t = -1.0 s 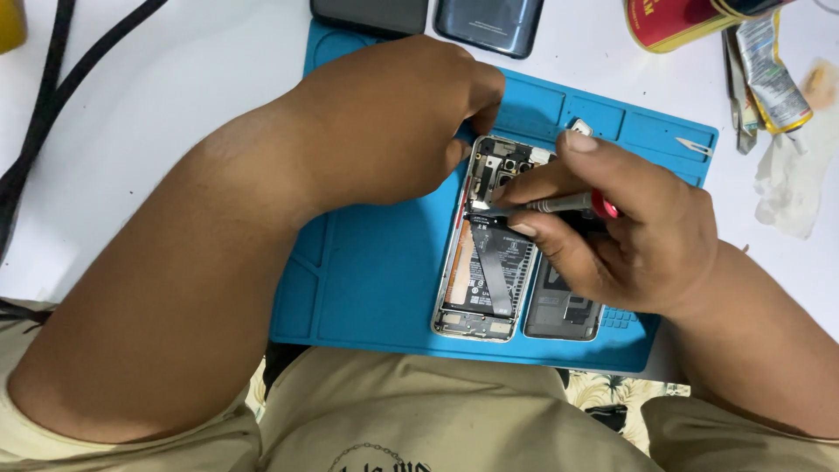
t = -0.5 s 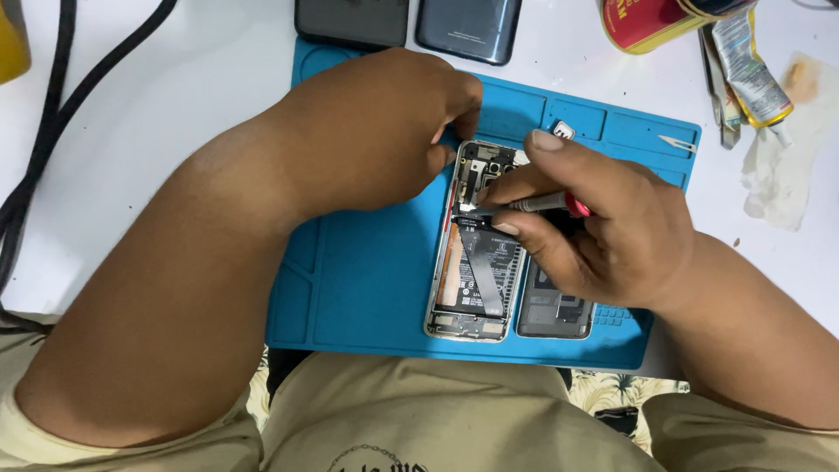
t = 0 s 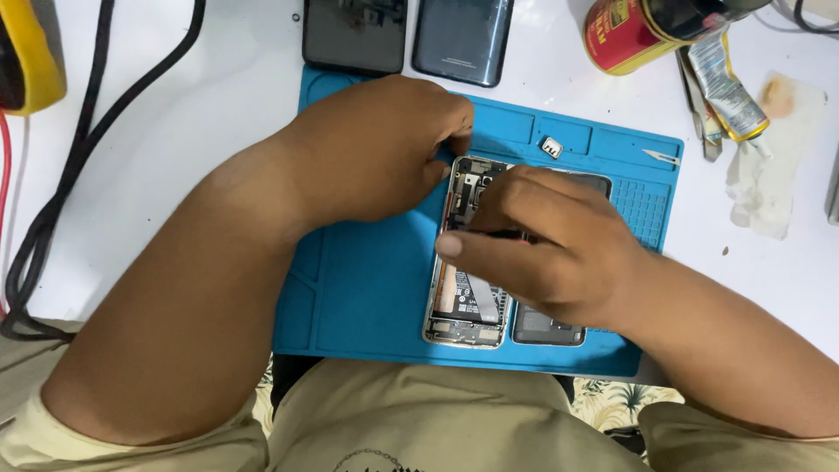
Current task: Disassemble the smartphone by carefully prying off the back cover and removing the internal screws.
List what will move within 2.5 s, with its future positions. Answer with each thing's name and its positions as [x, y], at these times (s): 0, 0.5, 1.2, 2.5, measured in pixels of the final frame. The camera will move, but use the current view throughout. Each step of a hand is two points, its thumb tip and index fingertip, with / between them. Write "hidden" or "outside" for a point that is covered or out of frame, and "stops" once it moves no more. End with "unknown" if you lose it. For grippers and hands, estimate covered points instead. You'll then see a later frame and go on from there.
right hand: [467, 235]/[448, 239] [479, 233]/[467, 239] [491, 279]/[458, 266] [533, 239]/[493, 209]

